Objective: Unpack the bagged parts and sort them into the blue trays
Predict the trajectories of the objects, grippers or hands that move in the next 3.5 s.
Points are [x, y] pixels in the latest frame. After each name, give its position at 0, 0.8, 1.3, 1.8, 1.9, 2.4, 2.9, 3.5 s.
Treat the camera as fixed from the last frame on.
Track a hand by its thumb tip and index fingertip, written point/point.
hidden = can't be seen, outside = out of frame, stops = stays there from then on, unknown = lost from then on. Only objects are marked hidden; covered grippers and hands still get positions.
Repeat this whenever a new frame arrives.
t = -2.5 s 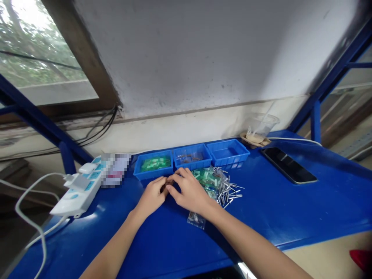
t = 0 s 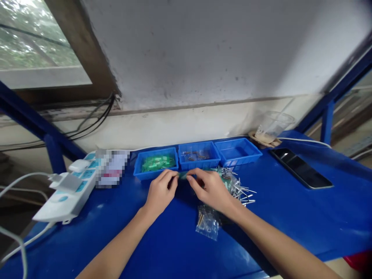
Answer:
small clear bag of green parts: [183, 176] [178, 176] [185, 175] [177, 179] [175, 180] [182, 178] [176, 181] [180, 177]
left hand: [176, 178]/[180, 178] [175, 179]/[178, 178] [180, 188]/[186, 184] [169, 177]/[170, 175] [167, 180]/[169, 176] [180, 191]/[185, 190] [173, 180]/[174, 179] [169, 175]/[180, 185]
right hand: [188, 176]/[185, 177] [183, 190]/[178, 183] [192, 176]/[188, 181] [186, 187]/[179, 185] [185, 184]/[181, 185] [186, 183]/[183, 189] [188, 186]/[178, 187] [191, 180]/[185, 181]

